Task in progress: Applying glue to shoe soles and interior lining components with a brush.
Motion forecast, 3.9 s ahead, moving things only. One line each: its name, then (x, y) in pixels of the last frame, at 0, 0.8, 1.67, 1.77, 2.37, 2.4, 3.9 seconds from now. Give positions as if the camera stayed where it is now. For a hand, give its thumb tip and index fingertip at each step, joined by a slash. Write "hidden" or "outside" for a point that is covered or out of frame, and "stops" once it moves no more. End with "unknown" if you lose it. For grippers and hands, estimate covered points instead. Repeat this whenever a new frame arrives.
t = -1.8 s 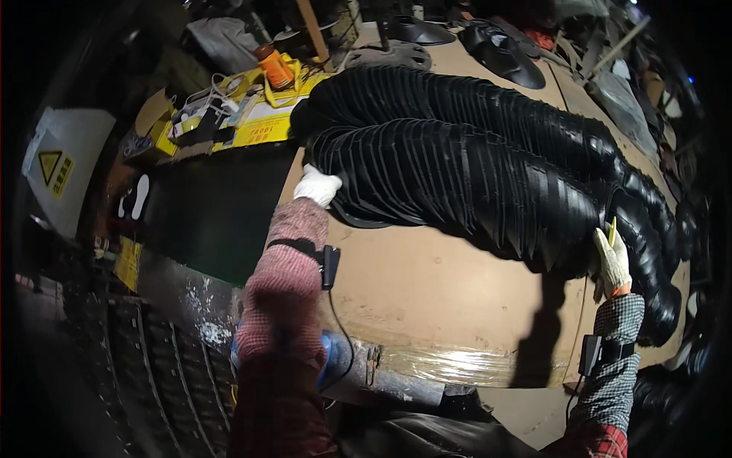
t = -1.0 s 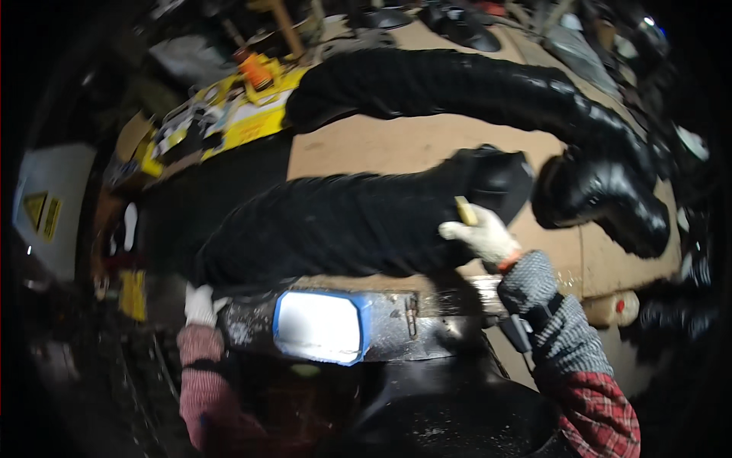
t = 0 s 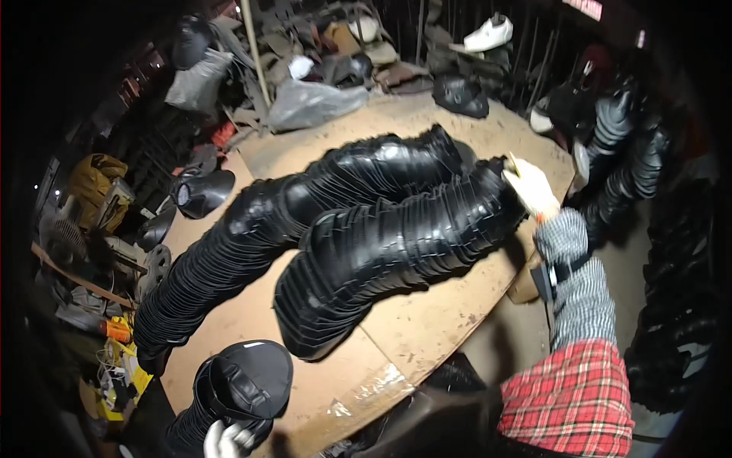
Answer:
glue brush: (514, 163) (435, 132) (427, 145) (423, 147) (436, 138) (436, 138) (488, 76)
small stack of black shoe uppers: (440, 152) (445, 150) (445, 141) (442, 142) (444, 150) (444, 151) (456, 97)
left hand: (257, 430)/(246, 418) (420, 177)/(420, 146) (415, 182)/(424, 158) (414, 182)/(423, 158) (414, 187)/(422, 157) (413, 187)/(422, 158) (427, 117)/(440, 136)
right hand: (506, 173)/(508, 162) (435, 143)/(435, 147) (435, 162)/(439, 159) (434, 165)/(436, 160) (440, 157)/(439, 141) (441, 155)/(441, 140) (479, 104)/(464, 65)

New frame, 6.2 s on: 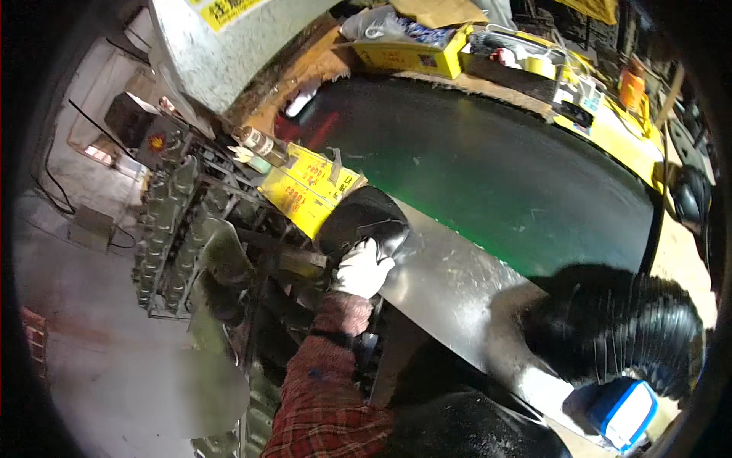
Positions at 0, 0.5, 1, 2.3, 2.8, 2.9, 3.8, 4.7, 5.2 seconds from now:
glue brush: hidden hidden hidden (558, 375) (457, 397) (439, 414) (567, 393) (519, 343) (561, 364)
black shoe upper: hidden (361, 228) (297, 228) (465, 340) (502, 328) (503, 321) (446, 340) (441, 329) (469, 196)
left hand: (389, 268)/(370, 253) (343, 251)/(329, 237) (346, 275)/(348, 255) (462, 356)/(469, 344) (483, 364)/(486, 352) (482, 343)/(486, 333) (450, 360)/(453, 332) (444, 336)/(450, 316) (496, 225)/(489, 199)

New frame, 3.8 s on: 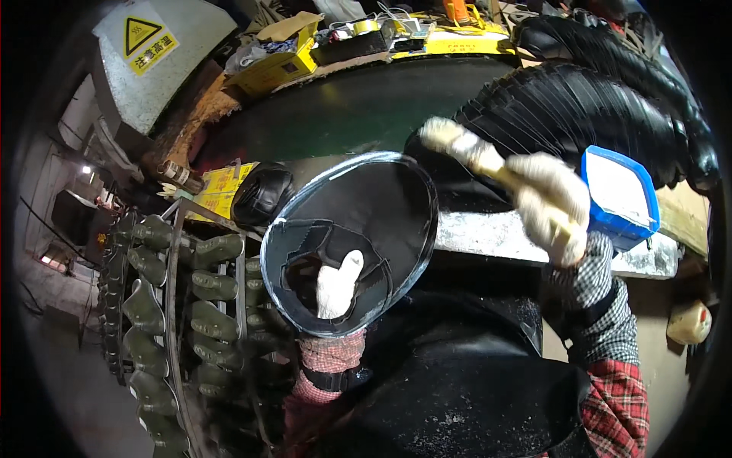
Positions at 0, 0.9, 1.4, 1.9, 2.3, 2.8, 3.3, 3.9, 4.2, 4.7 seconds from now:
glue brush: (498, 169) (394, 163) (503, 206) (472, 224) (534, 243) (642, 200) (451, 247) (402, 220) (406, 284) (446, 227)
black shoe upper: (350, 243) (347, 244) (321, 126) (299, 116) stops
green shoe last with white insole: hidden hidden (143, 228) (143, 228) (128, 277) (368, 232) (395, 257) (407, 261) (403, 255) (400, 269)
left hand: (358, 252)/(349, 227) (353, 248)/(350, 227) (353, 134)/(336, 117) (145, 252)/(126, 270) (126, 309)/(126, 269) (314, 273)/(353, 257) (356, 289)/(400, 295) (362, 291)/(404, 287) (358, 282)/(397, 276) (351, 291)/(401, 299)
right hand: (511, 196)/(507, 173) (401, 191)/(396, 155) (529, 219)/(531, 207) (504, 230)/(501, 220) (553, 251)/(548, 237) (646, 192)/(645, 199) (454, 262)/(457, 236) (398, 225)/(396, 217) (421, 295)/(413, 282) (458, 225)/(453, 218)

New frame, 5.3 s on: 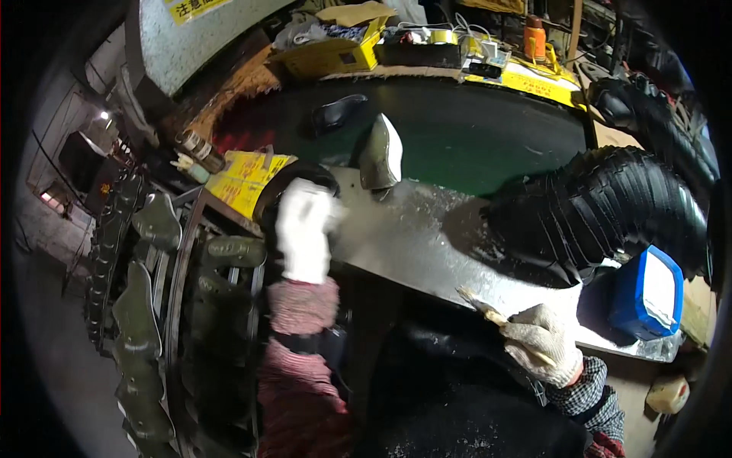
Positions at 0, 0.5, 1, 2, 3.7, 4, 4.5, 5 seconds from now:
glue brush: (498, 319) (675, 290) (668, 345) (458, 403) (618, 310) (682, 294) (627, 324) (477, 354)
black shoe upper: hidden (220, 185) (428, 278) (441, 266) (394, 126) stops
green shoe last with white insole: (158, 221) (158, 221) (158, 221) (158, 221) (155, 202) (339, 276) (429, 312) (436, 311)
left hand: (319, 196)/(317, 187) (251, 217)/(254, 201) (422, 305)/(417, 277) (419, 288)/(434, 263) (159, 240)/(166, 221) (295, 317)/(332, 302) (386, 329)/(436, 345) (398, 331)/(441, 342)
right hand: (509, 346)/(508, 330) (668, 330)/(668, 321) (674, 345)/(672, 344) (487, 416)/(480, 389) (629, 334)/(632, 316) (695, 299)/(689, 299) (647, 333)/(641, 325) (496, 360)/(487, 341)

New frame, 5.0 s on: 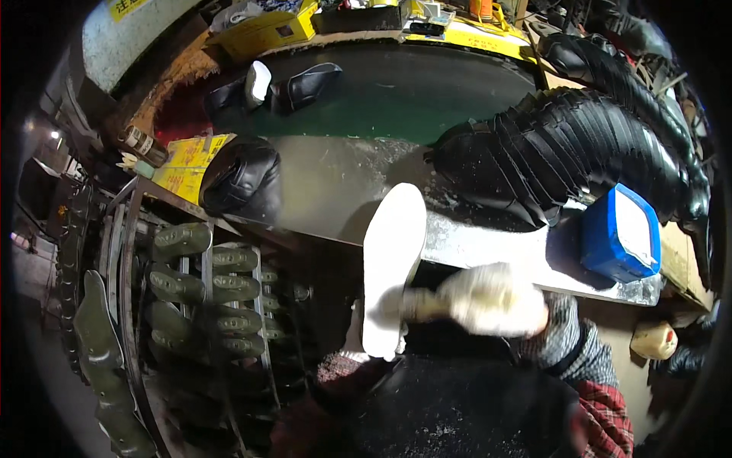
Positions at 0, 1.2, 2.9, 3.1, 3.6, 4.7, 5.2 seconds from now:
glue brush: (440, 305) (446, 240) (637, 279) (444, 228) (377, 208) (488, 282) (495, 228)
green shoe last with white insole: (391, 269) (370, 264) (306, 68) stops
black shoe upper: hidden hidden (371, 255) (370, 277) (372, 252) (366, 260) (356, 245)
left hand: (356, 297)/(405, 304) (329, 287)/(378, 292) (364, 278)/(349, 242) (370, 293)/(370, 264) (389, 277)/(391, 260) (369, 267)/(368, 241) (353, 265)/(345, 239)
right hand: (463, 309)/(449, 288) (454, 260)/(444, 240) (645, 284)/(646, 278) (462, 266)/(454, 228) (404, 247)/(388, 222) (503, 318)/(493, 292) (513, 247)/(509, 221)

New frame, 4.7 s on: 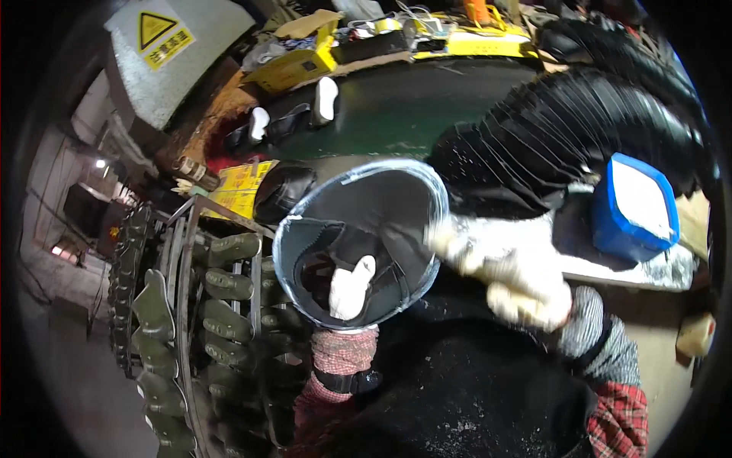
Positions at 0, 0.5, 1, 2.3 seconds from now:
glue brush: (475, 261) (474, 210) (493, 217) (668, 200)
black shoe upper: (361, 243) (361, 222) (330, 98) (330, 98)
green shoe last with white insole: (154, 303) (154, 303) (154, 303) (287, 235)
left hand: (376, 255)/(378, 236) (369, 259)/(365, 239) (362, 174)/(365, 165) (252, 323)/(278, 293)
right hand: (491, 294)/(483, 272) (492, 225)/(487, 202) (519, 231)/(515, 220) (679, 198)/(678, 192)

